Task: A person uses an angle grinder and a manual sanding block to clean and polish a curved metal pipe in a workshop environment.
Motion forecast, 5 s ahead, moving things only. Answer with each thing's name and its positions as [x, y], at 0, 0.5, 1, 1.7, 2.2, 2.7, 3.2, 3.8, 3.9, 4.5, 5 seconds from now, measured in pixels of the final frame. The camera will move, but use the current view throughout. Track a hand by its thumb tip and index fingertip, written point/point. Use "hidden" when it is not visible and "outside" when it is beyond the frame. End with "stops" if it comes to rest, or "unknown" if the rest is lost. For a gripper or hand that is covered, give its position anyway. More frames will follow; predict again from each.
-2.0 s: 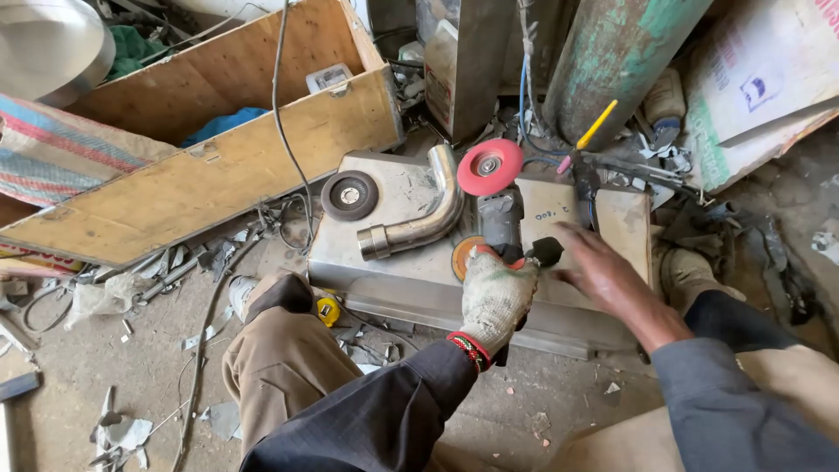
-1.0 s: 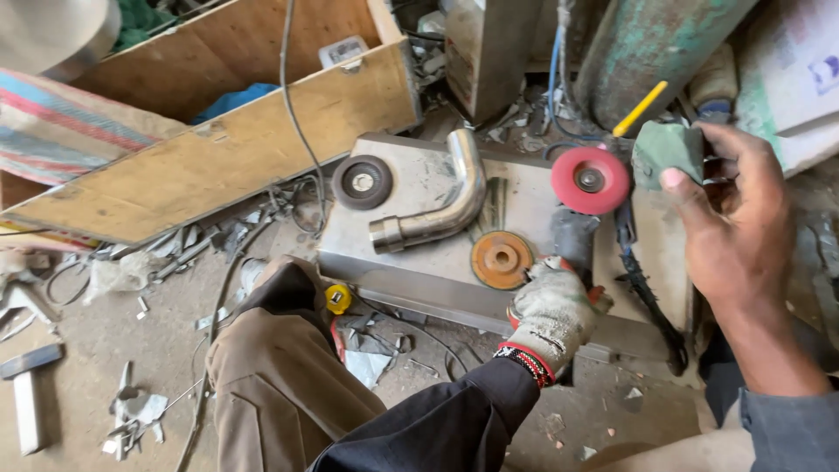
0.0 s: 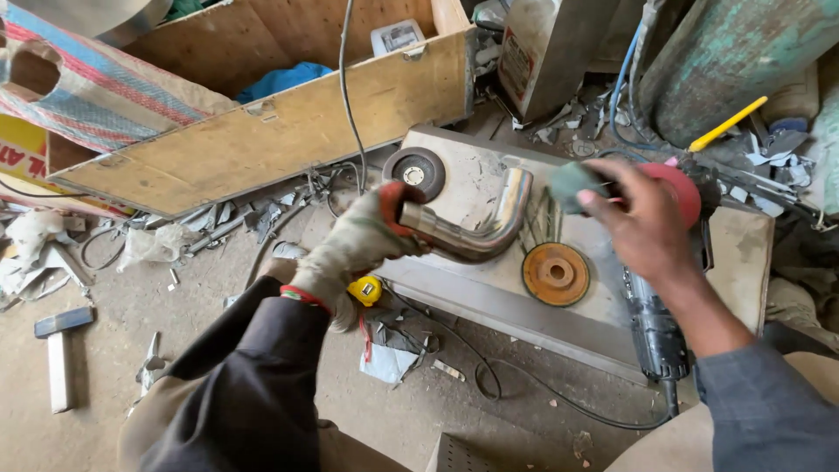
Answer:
curved metal pipe: [482, 241] [461, 242] [482, 227] [477, 246] [483, 263] [471, 260] [471, 246] [465, 233] [467, 236] [476, 235] [476, 224]
green sanding block: [575, 186] [516, 199] [516, 209] [512, 215] [529, 220] [488, 242] [500, 224] [492, 248] [519, 212] [528, 196] [535, 187]
left hand: [422, 224]/[420, 188] [432, 231]/[432, 189] [467, 236]/[467, 200] [493, 285]/[457, 216] [456, 326]/[495, 324] [460, 315]/[475, 321] [485, 318]/[465, 309] [443, 294]/[451, 304] [445, 297]/[458, 309] [470, 328]/[449, 297] [458, 306]/[433, 268]
right hand: [580, 199]/[584, 164] [513, 221]/[502, 196] [514, 226]/[500, 199] [513, 237]/[510, 199] [526, 242]/[530, 201] [491, 253]/[490, 221] [498, 251]/[491, 219] [502, 257]/[494, 224] [523, 227]/[522, 194] [521, 203]/[537, 179] [522, 204]/[538, 171]

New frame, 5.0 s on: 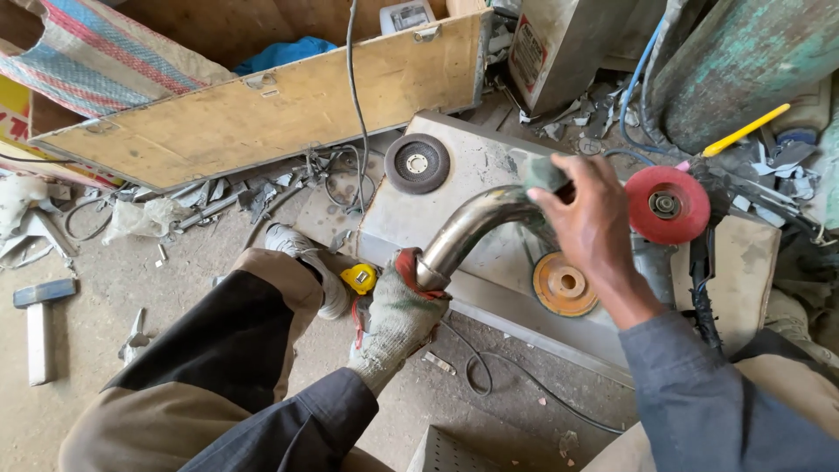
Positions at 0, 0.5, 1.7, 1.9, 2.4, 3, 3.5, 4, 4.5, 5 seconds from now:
curved metal pipe: [482, 212] [474, 223] [511, 285] [514, 282] [504, 277] [487, 272] [477, 257] [473, 250] [465, 247] [487, 258]
green sanding block: [545, 177] [505, 196] [503, 263] [534, 250] [517, 223] [525, 235] [520, 204] [522, 205] [465, 266] [525, 201]
left hand: [457, 296]/[433, 256] [439, 269]/[416, 227] [450, 265]/[439, 254] [449, 268]/[435, 261] [433, 263]/[419, 257] [392, 294]/[397, 256] [402, 301]/[415, 264] [404, 310]/[418, 267] [402, 312]/[417, 263] [406, 272]/[396, 242]
right hand: [530, 194]/[549, 160] [499, 214]/[508, 172] [504, 281]/[511, 246] [527, 275]/[532, 239] [528, 234]/[515, 209] [530, 241]/[523, 208] [527, 219]/[523, 185] [525, 223]/[526, 190] [482, 275]/[465, 246] [519, 216]/[524, 179]

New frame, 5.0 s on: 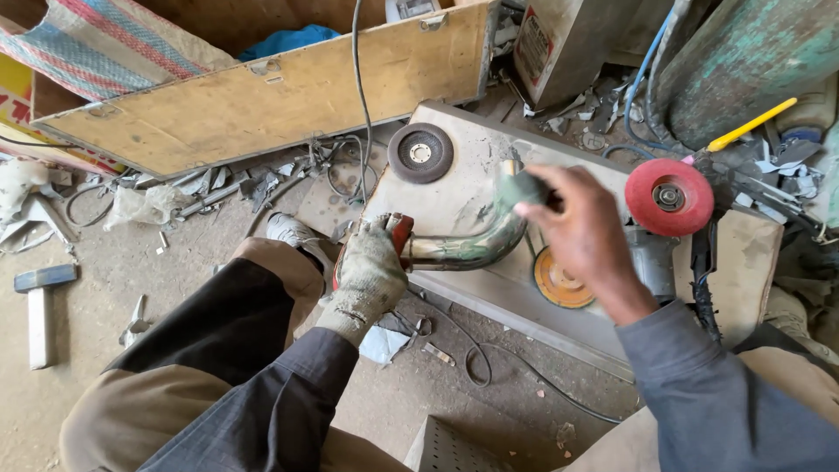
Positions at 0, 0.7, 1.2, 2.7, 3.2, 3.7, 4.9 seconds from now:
angle grinder: [653, 271] [653, 271] hidden [651, 295] [596, 343] [545, 387] [537, 358]
curved metal pipe: [488, 246] [501, 208] stops
green sanding block: [527, 191] [626, 196] [565, 175] hidden hidden hidden hidden
red polishing disc: [669, 197] [669, 197] [669, 197] [646, 200] [595, 135] [611, 231] [607, 217]
small metal lock nut: [669, 197] [669, 197] [669, 197] [646, 200] [595, 133] [614, 226] [615, 210]
left hand: [406, 261]/[397, 231] [427, 241]/[419, 195] [531, 165]/[560, 161] [581, 193]/[581, 165] [588, 262]/[596, 262] [574, 285]/[595, 322] [503, 338]/[562, 321]
right hand: [521, 206]/[526, 169] [653, 205]/[634, 194] [590, 191]/[575, 181] [599, 289]/[637, 278] [715, 341]/[629, 293] [555, 244]/[519, 205] [676, 229]/[635, 205]

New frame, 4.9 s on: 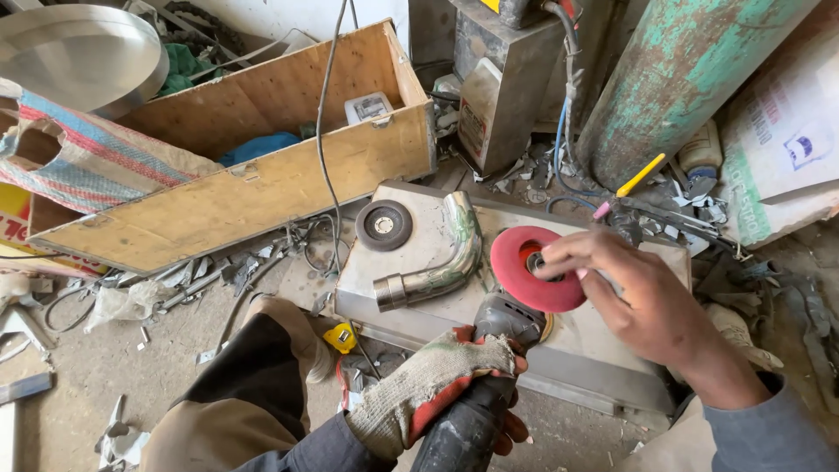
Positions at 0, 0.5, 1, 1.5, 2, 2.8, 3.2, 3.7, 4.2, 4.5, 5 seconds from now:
angle grinder: [485, 387] [481, 389] [425, 349] [395, 326] [461, 335] [492, 360] [495, 357] [498, 362] [496, 356] [502, 365] [502, 368]
orange and black buffing disc: [548, 324] [548, 324] [548, 324] [548, 324] [548, 324] [534, 242] [542, 244] [552, 243] [551, 240] [557, 253] [561, 259]
small metal lock nut: [536, 262] [516, 241] [500, 225] [489, 213] hidden hidden hidden hidden hidden hidden hidden
left hand: [465, 378]/[518, 359] [472, 378]/[512, 361] [450, 311]/[438, 310] [407, 287]/[410, 292] [485, 294]/[470, 294] [526, 329]/[525, 324] [530, 326]/[528, 325] [529, 323]/[535, 334] [485, 295]/[526, 321] [492, 301]/[522, 327] [490, 305]/[534, 331]
right hand: [582, 272]/[549, 257] [513, 315]/[509, 236] [559, 249]/[560, 257] [482, 176]/[471, 189] [527, 335]/[532, 278] [572, 271]/[552, 243] [591, 269]/[583, 225] [601, 253]/[585, 240] [613, 240]/[621, 220] [582, 274]/[586, 206] [568, 289]/[573, 216]

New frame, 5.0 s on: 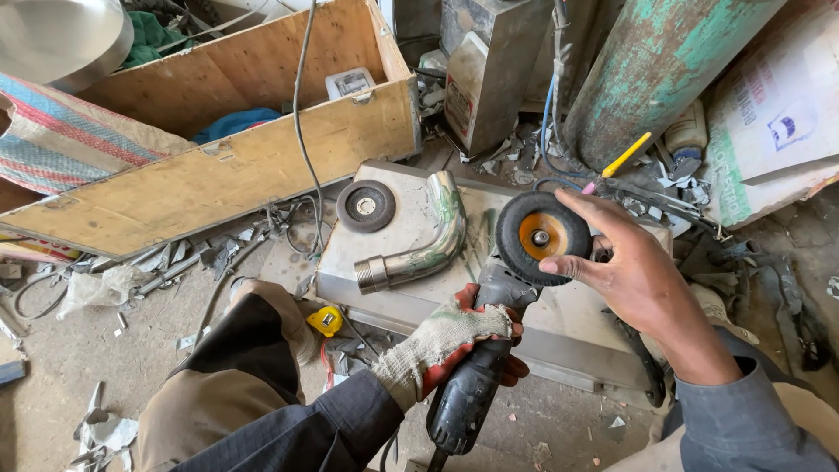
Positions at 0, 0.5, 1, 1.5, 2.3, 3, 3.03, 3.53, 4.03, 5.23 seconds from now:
angle grinder: [485, 347] [486, 354] [490, 362] [487, 366] [488, 362] [478, 289] [477, 288] [489, 356] [485, 373] [540, 245]
orange and black buffing disc: [543, 237] [544, 244] [546, 249] [552, 254] [548, 247] [469, 167] [465, 165] [524, 246] [522, 274] [580, 108]
small metal lock nut: hidden [647, 221] [542, 246] [549, 253] [548, 247] [468, 166] [464, 164] [523, 245] hidden [573, 110]
left hand: [474, 285]/[517, 310] [476, 292]/[508, 316] [474, 296]/[519, 320] [476, 298]/[525, 333] [471, 296]/[519, 320] [472, 239]/[466, 232] [468, 238]/[451, 219] [504, 305]/[495, 254] [467, 342]/[478, 275] [536, 338]/[492, 252]
right hand: [549, 268]/[555, 194] [632, 223]/[619, 193] [541, 259]/[538, 240] [549, 255]/[572, 254] [585, 251]/[543, 222] [461, 364]/[484, 335] [456, 369]/[478, 334] [543, 259]/[558, 176] [493, 311]/[479, 244] [528, 252]/[535, 236]

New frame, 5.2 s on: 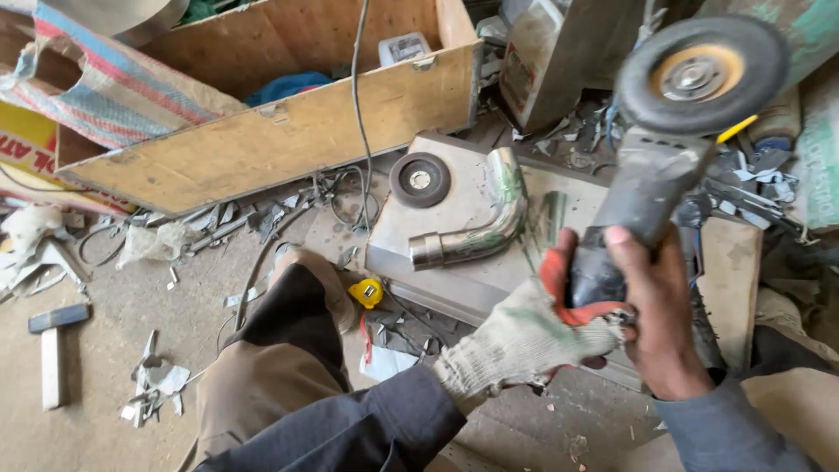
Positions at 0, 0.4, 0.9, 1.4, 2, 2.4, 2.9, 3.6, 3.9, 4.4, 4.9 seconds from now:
angle grinder: [627, 229] [633, 256] [576, 252] [586, 281] [554, 274] [524, 282] [523, 278] [527, 280] [553, 267] [533, 272] [525, 274]
curved metal pipe: [496, 231] [496, 231] [496, 231] [492, 233] [493, 237] [503, 193] [504, 189] [518, 191] [496, 234] [514, 183] [526, 189]
orange and black buffing disc: [700, 75] [599, 137] [530, 161] [523, 203] [520, 223] [488, 233] [486, 232] [489, 234] [525, 210] [504, 223] [495, 226]
left hand: [617, 330]/[562, 234] [631, 367]/[596, 282] [580, 355]/[566, 325] [444, 273]/[414, 207] [445, 283]/[433, 245] [443, 283]/[432, 246] [454, 282]/[436, 243] [449, 275]/[431, 243] [445, 283]/[429, 244] stops
right hand: [615, 237]/[619, 220] [629, 224]/[605, 220] [550, 226]/[592, 185] [552, 265]/[592, 202] [541, 291]/[559, 221] [520, 294]/[531, 226] [521, 289]/[527, 222] [523, 290]/[529, 226] [546, 271]/[556, 210] [533, 282]/[540, 218] [525, 282]/[533, 215]

